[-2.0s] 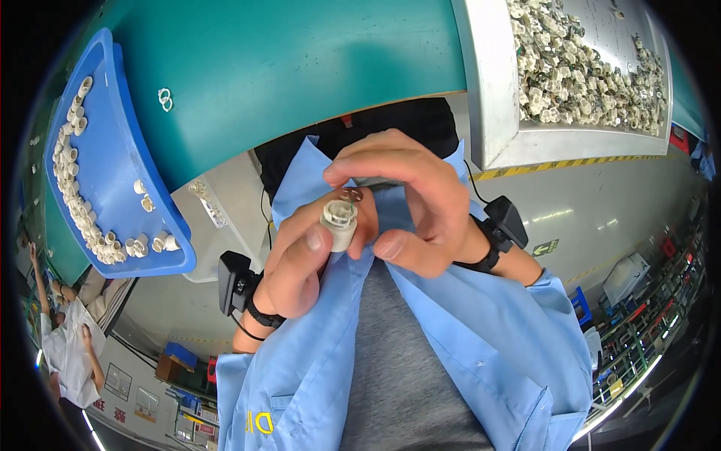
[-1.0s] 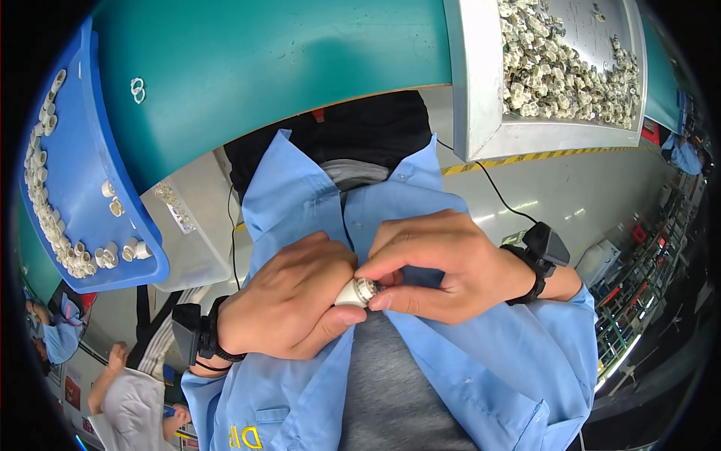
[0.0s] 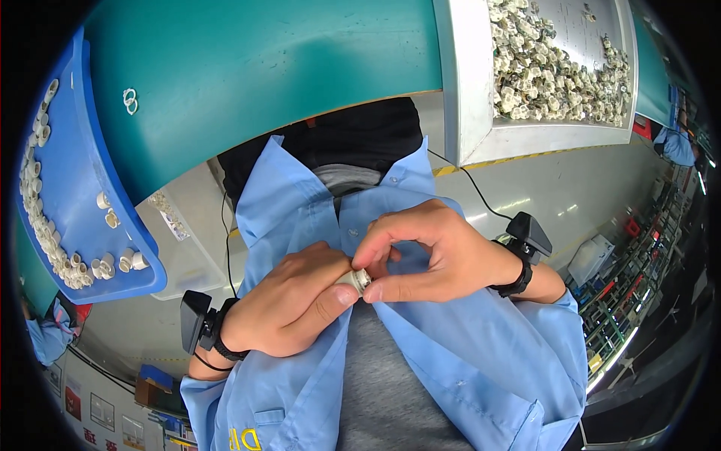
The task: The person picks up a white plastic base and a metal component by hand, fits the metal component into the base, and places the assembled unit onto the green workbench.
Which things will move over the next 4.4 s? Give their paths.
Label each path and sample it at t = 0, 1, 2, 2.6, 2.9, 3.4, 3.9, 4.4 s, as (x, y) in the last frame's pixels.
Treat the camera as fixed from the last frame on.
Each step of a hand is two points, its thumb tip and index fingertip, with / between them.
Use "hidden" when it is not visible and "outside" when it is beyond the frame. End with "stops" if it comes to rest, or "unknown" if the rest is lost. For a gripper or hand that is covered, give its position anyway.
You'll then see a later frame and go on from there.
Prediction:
white plastic base with metal insert: (354, 282) (521, 322) (355, 297) (356, 288) (355, 279) (357, 302) (351, 288) (499, 413)
left hand: (355, 294)/(357, 289) (520, 337)/(492, 309) (359, 309)/(341, 305) (360, 300)/(350, 294) (366, 300)/(358, 271) (384, 317)/(365, 268) (377, 311)/(354, 272) (497, 401)/(477, 371)
right hand: (372, 298)/(364, 273) (547, 350)/(534, 316) (383, 296)/(391, 289) (385, 294)/(389, 285) (379, 288)/(374, 263) (384, 312)/(400, 297) (378, 300)/(387, 277) (533, 413)/(546, 404)

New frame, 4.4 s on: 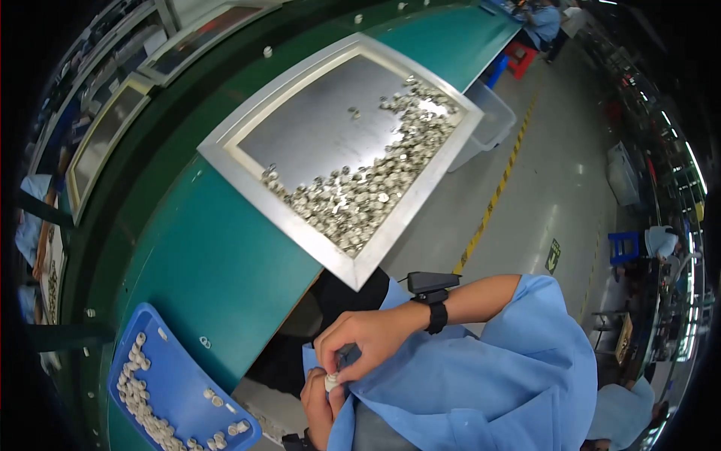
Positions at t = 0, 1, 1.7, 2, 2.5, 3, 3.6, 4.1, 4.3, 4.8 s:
white plastic base with metal insert: (332, 382) outside outside (398, 441) (379, 434) (369, 420) (366, 389) (343, 379) (341, 369) (346, 349)
left hand: (340, 382)/(336, 376) outside outside (401, 448)/(398, 445) (378, 442)/(378, 439) (368, 426)/(366, 423) (369, 391)/(367, 393) (341, 381)/(352, 381) (337, 372)/(353, 371) (348, 350)/(353, 348)
right hand: (341, 378)/(335, 370) outside (408, 445)/(401, 445) (407, 436)/(400, 436) (389, 429)/(382, 427) (377, 418)/(371, 415) (374, 387)/(367, 384) (351, 379)/(343, 373) (348, 369)/(338, 363) (351, 347)/(345, 342)

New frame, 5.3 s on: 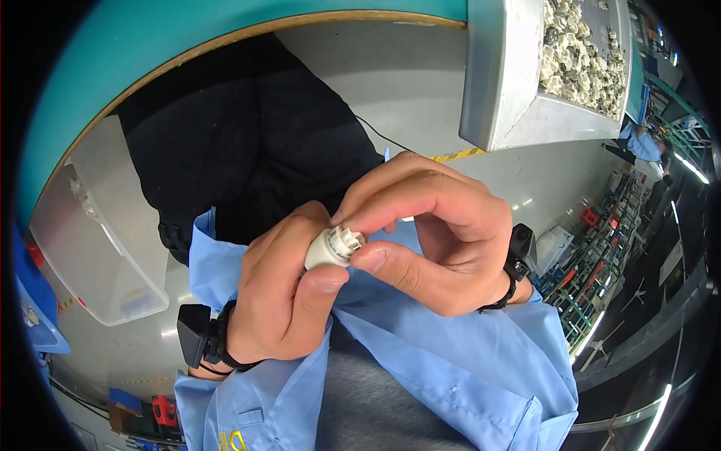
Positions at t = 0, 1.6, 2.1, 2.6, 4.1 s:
white plastic base with metal insert: (332, 249) (354, 231) (249, 210) (128, 99) (162, 69)
left hand: (350, 270)/(341, 244) (350, 246)/(367, 249) (222, 222)/(304, 230) (75, 126)/(177, 99) (102, 67)/(198, 72)
right hand: (357, 253)/(349, 222) (378, 235)/(377, 215) (277, 235)/(251, 156) (147, 130)/(153, 30) (173, 94)/(183, 27)

